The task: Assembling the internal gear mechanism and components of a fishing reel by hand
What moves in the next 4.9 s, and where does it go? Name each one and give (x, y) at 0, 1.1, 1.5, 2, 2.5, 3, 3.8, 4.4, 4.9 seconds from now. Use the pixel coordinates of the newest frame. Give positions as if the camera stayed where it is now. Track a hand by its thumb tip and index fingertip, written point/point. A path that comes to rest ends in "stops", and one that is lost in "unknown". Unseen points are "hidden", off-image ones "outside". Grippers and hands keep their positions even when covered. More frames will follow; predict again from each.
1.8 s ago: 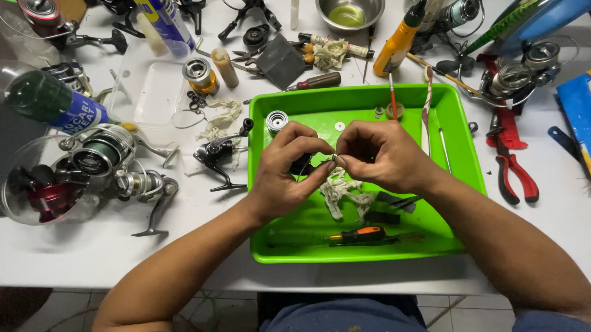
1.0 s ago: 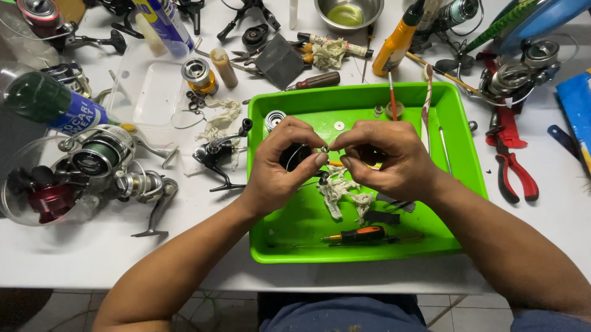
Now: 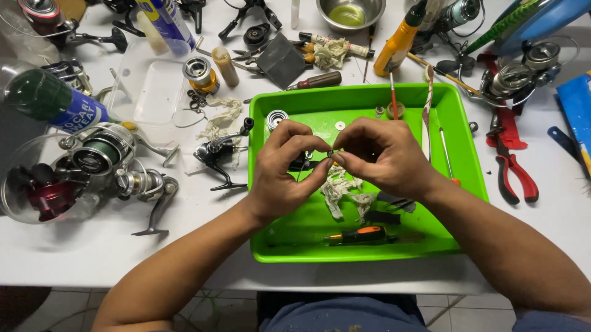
left hand: (330, 157)/(326, 145) (327, 155)/(324, 146) (326, 154)/(322, 145) (326, 153)/(320, 145) (325, 154)/(321, 146) (327, 155)/(322, 147) (333, 159)/(334, 154) (317, 145)/(319, 133) (279, 124)/(304, 130)

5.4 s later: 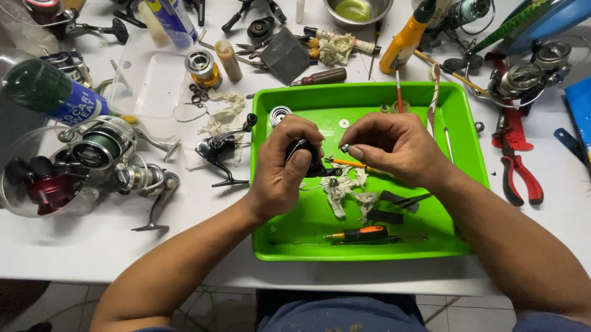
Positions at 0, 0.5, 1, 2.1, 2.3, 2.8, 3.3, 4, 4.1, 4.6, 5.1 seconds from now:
black reel rotor with bail wire: (303, 157) (303, 157) (301, 152) (314, 179) (315, 178) (314, 180) (313, 178) (310, 169) (309, 167) (309, 168) (312, 173)
small silver line roller: (345, 148) (344, 148) (344, 147) (345, 150) (341, 153) (340, 156) (335, 157) hidden hidden hidden (335, 156)
left hand: (303, 152)/(317, 140) (304, 154)/(320, 141) (267, 109)/(315, 128) (331, 152)/(338, 152) (336, 158)/(336, 154) (335, 158)/(339, 161) (332, 159)/(338, 158) (326, 147)/(331, 142) (324, 146)/(329, 140) (324, 146)/(327, 139) (330, 157)/(335, 150)
right hand: (350, 152)/(343, 142) (349, 154)/(342, 143) (349, 151)/(341, 143) (349, 152)/(340, 144) (342, 157)/(334, 147) (340, 157)/(335, 150) (335, 158)/(330, 152) (352, 154)/(333, 126) (355, 148)/(338, 124) (351, 144)/(344, 127) (334, 162)/(337, 126)

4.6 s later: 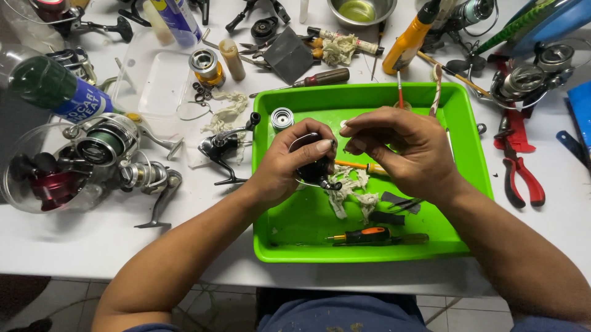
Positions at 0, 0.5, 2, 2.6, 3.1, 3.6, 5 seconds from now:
left hand: (328, 145)/(331, 139) (334, 156)/(338, 149) (336, 161)/(340, 156) (336, 151)/(338, 145) (335, 149)/(341, 143) (335, 149)/(337, 147) (331, 143)/(331, 144)
right hand: (355, 144)/(348, 127) (337, 161)/(341, 125) (343, 155)/(343, 147) (343, 150)/(343, 141) (342, 151)/(344, 137) (340, 148)/(341, 143) (342, 142)/(338, 137)

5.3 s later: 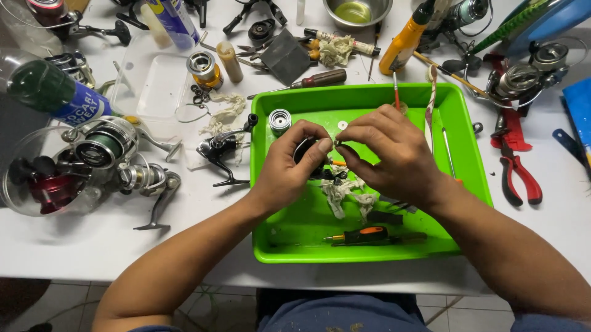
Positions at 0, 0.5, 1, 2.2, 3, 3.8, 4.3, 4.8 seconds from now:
black reel rotor with bail wire: (306, 154) (310, 145) (311, 146) (297, 145) (311, 149) (309, 148) stops
left hand: (327, 141)/(330, 140) (293, 123)/(303, 120) (294, 125)/(301, 120) (321, 141)/(297, 130) (304, 124)/(305, 127) (302, 131)/(303, 129) (322, 150)/(301, 127) (328, 156)/(305, 130)

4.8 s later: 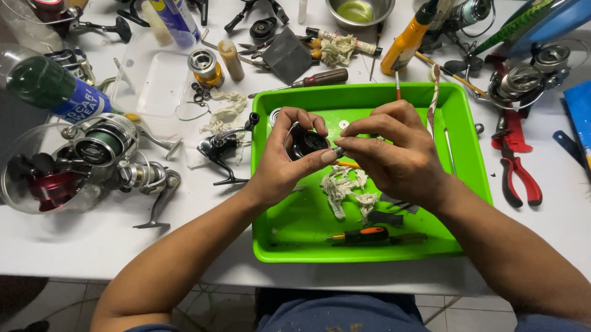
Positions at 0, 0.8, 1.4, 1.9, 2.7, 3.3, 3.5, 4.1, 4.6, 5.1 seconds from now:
black reel rotor with bail wire: (309, 145) (313, 146) (313, 147) (314, 146) (311, 148) (316, 163) (313, 160) (306, 150) stops
small silver line roller: (339, 151) (338, 156) (339, 159) (339, 155) (351, 148) (348, 149) (347, 150) (336, 166) (343, 170) (346, 162)
tiny metal bushing: hidden hidden hidden hidden hidden hidden (334, 142) (322, 131) (323, 137) (319, 133)
left hand: (330, 155)/(308, 129) (327, 154)/(312, 130) (328, 154)/(315, 131) (328, 158)/(314, 129) (317, 145)/(311, 132) (334, 155)/(336, 147) (328, 146)/(330, 143) (317, 135)/(319, 132) (318, 143)/(321, 138) (314, 140)/(317, 134)
right hand: (348, 148)/(338, 142) (342, 155)/(339, 146) (344, 162)/(341, 151) (344, 153)/(343, 144) (348, 150)/(349, 139) (340, 149)/(337, 141) (341, 153)/(346, 140) (332, 169)/(344, 162) (334, 169)/(349, 164) (340, 162)/(346, 154)

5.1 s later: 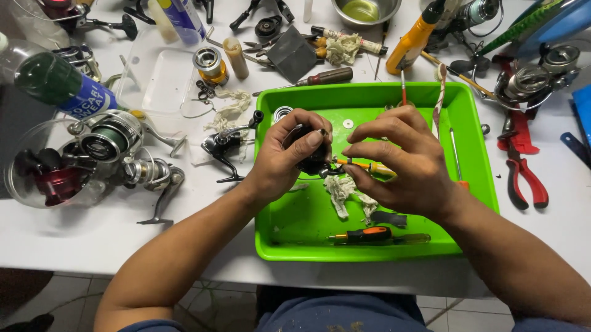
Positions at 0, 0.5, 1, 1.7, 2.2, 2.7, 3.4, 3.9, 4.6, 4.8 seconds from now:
black reel rotor with bail wire: (307, 149) (308, 149) (307, 149) (308, 150) (308, 149) (308, 149) (307, 148) (312, 158) (317, 161) (317, 161)
small silver line roller: (349, 160) (334, 170) (330, 175) (330, 173) (331, 171) (332, 172) (342, 166) (354, 155) (348, 152) (348, 152)
tiny metal bushing: (322, 132) (325, 132) (325, 132) (324, 130) (324, 129) (325, 129) (322, 128) (329, 142) (342, 150) (342, 150)
left hand: (317, 138)/(320, 133) (320, 138)/(321, 133) (321, 137)/(321, 132) (321, 136)/(322, 131) (321, 136)/(322, 131) (321, 135)/(322, 130) (319, 134)/(320, 129) (323, 147)/(327, 142) (339, 155)/(339, 149) (339, 155)/(340, 149)
right hand: (343, 161)/(350, 153) (335, 171)/(335, 165) (334, 177)/(335, 169) (333, 170)/(339, 168) (337, 167)/(342, 165) (337, 168)/(342, 165) (343, 163)/(347, 161) (349, 153)/(357, 149) (344, 148)/(354, 145) (343, 150)/(355, 147)

